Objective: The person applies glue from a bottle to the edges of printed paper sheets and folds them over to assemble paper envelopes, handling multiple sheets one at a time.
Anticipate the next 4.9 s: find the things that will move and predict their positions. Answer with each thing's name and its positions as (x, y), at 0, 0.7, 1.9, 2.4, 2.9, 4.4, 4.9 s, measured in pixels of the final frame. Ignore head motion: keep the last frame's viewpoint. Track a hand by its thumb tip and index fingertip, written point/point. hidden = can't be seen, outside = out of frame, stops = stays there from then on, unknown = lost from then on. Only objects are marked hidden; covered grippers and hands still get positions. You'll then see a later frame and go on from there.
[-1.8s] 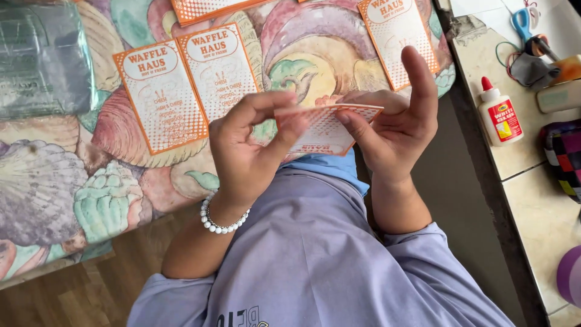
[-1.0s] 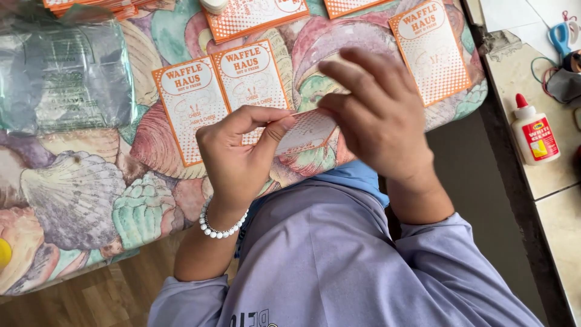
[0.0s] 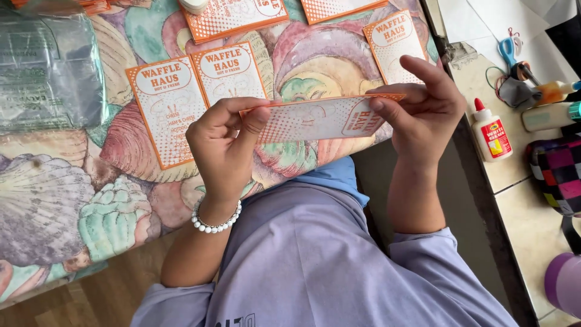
orange and white Waffle Haus paper envelope: (320, 119) (333, 117) (335, 120) (343, 119) (357, 123) (402, 50) (418, 51)
orange and white Waffle Haus paper sheet: (232, 85) (232, 85) (232, 85) (232, 85) (232, 85) (242, 94) (283, 81)
left hand: (266, 108)/(265, 106) (279, 104)/(277, 104) (317, 152)/(313, 122) (316, 151)/(314, 121) (344, 153)/(325, 128) (234, 87)/(206, 49) (274, 54)/(259, 39)
right hand: (372, 101)/(407, 59) (379, 87)/(411, 44) (340, 124)/(331, 95) (376, 110)/(369, 88) (366, 161)/(357, 157) (404, 56)/(433, 29) (419, 47)/(444, 33)

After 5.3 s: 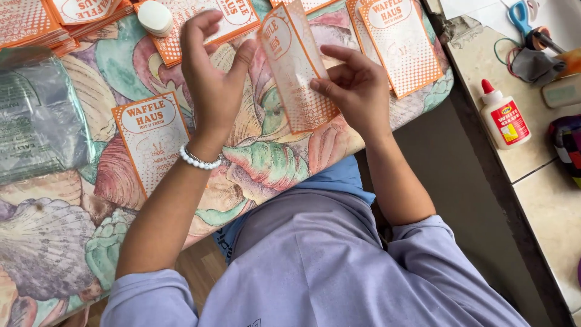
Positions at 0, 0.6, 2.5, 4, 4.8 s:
orange and white Waffle Haus paper sheet: (298, 69) (285, 74) (296, 80) (297, 75) (298, 80)
white glue bottle with red tip: (505, 118) (505, 118) (569, 125) (299, 137) (342, 111)
left hand: (253, 43)/(224, 21) (246, 83)/(209, 17) (295, 115)/(310, 88) (274, 143)/(303, 108) (272, 140)/(305, 106)
right hand: (310, 85)/(321, 52) (319, 68)/(336, 36) outside (291, 134)/(315, 128) (346, 101)/(360, 104)

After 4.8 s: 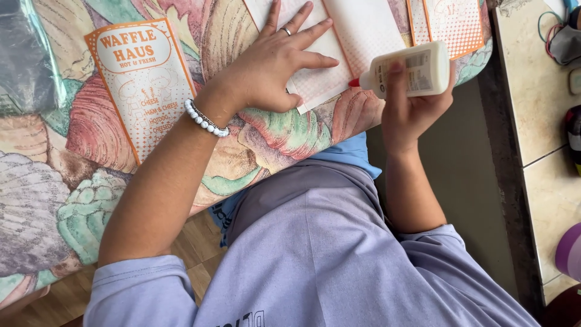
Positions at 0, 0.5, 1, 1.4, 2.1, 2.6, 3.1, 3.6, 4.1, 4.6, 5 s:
orange and white Waffle Haus paper sheet: (329, 32) (329, 34) (332, 32) (331, 41) (320, 37) (311, 37) (308, 34) stops
white glue bottle with red tip: (407, 72) (404, 77) (415, 71) (512, 75) (471, 54) (478, 58) (445, 63) (352, 102) (364, 95) (386, 92) (354, 107)
left hand: (293, 102)/(338, 65) (294, 102)/(338, 65) (294, 105)/(334, 66) (315, 82)/(341, 60) (293, 91)/(329, 67) (311, 85)/(325, 71) (308, 97)/(317, 76) (292, 111)/(308, 89) stops
right hand: (400, 61)/(414, 67) (397, 66)/(411, 75) (410, 62)/(424, 70) (516, 67)/(531, 67) (477, 44)/(474, 43) (482, 49)/(483, 49) (443, 54)/(456, 50) (338, 97)/(358, 91) (348, 93)/(368, 86) (372, 88)/(390, 86) (340, 103)/(361, 90)

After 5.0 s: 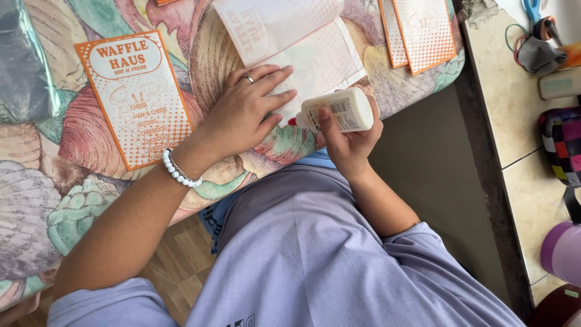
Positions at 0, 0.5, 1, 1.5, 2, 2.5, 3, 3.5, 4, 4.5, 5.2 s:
orange and white Waffle Haus paper sheet: (290, 45) (290, 44) (292, 45) (293, 44) (293, 44) (293, 44) (294, 44) (301, 43) (344, 45) (320, 71) (332, 45)
white glue bottle with red tip: (336, 112) (350, 104) (380, 88) (395, 82) (407, 73) (416, 73) (428, 65) (558, 109) (531, 107) stops
left hand: (280, 117)/(294, 97) (281, 118)/(293, 99) (279, 118)/(294, 98) (279, 116)/(294, 98) (279, 116)/(297, 94) (280, 115)/(298, 94) (279, 116)/(298, 94) (253, 37)/outside (294, 77)/(286, 37) (297, 73)/(289, 25) (299, 87)/(286, 78)
right hand: (323, 108)/(342, 96) (339, 102)/(354, 97) (373, 83)/(384, 79) (390, 74)/(400, 69) (403, 63)/(415, 70) (415, 63)/(427, 63) (424, 55)/(441, 56) outside/(578, 100) (536, 102)/(548, 118) (577, 113)/(578, 118) (461, 233)/(461, 149)

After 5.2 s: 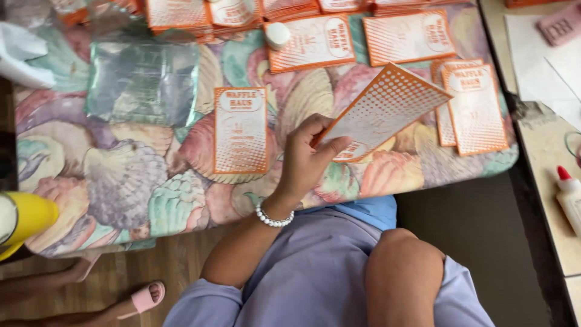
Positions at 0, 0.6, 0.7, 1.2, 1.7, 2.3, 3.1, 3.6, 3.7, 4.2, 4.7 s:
orange and white Waffle Haus paper sheet: (381, 113) (380, 133) (380, 131) (380, 133) (354, 142) (334, 111) (364, 119) (365, 120) (362, 120) (350, 132) (353, 130)
left hand: (351, 137)/(342, 130) (360, 152)/(350, 147) (363, 154)/(350, 119) (361, 107)/(358, 104) (354, 115)/(351, 116) (271, 96)/(272, 88) (315, 96)/(311, 92) (318, 93)/(316, 90) (316, 97)/(312, 85) (332, 154)/(323, 121) (331, 156)/(323, 122)
right hand: (467, 280)/(469, 202) (415, 114)/(491, 71) (415, 115)/(485, 72) (413, 112)/(471, 74) (368, 116)/(373, 115) (369, 130)/(401, 77) (430, 109)/(484, 70) (426, 97)/(450, 77) (404, 88)/(418, 73) (324, 131)/(323, 112) (390, 117)/(390, 98)

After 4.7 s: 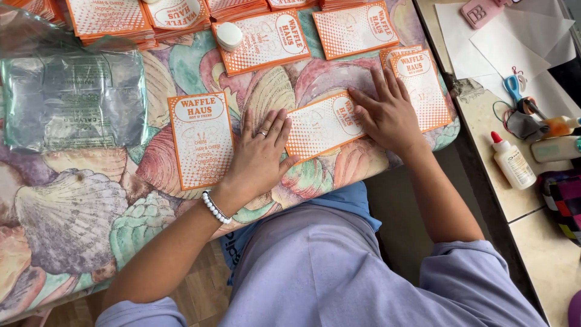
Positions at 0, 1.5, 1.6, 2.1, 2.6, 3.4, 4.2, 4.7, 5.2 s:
orange and white Waffle Haus paper sheet: (320, 126) (422, 89) (416, 87) (418, 95) (445, 78) (446, 78) (415, 90) stops
orange and white Waffle Haus paper sheet: (202, 140) (202, 140) (202, 140) (202, 140) (202, 140) (202, 140) (202, 140) (202, 138) (268, 123)
small stack of orange and white envelopes: (399, 77) (399, 77) (437, 88) (438, 91) (465, 75) (460, 74) (417, 90) (411, 92) (411, 92)
left hand: (305, 155)/(290, 123) (405, 98)/(374, 73) (407, 87)/(392, 66) (410, 91)/(383, 68) (429, 88)/(428, 51) (434, 85)/(420, 78) (318, 140)/(286, 90) (215, 149)/(146, 121) (277, 138)/(232, 98)
right hand: (353, 109)/(350, 91) (437, 88)/(473, 59) (423, 89)/(455, 63) (424, 99)/(426, 77) (439, 87)/(467, 56) (427, 85)/(444, 72) (425, 102)/(423, 72) (404, 96)/(417, 68) (301, 147)/(319, 102)

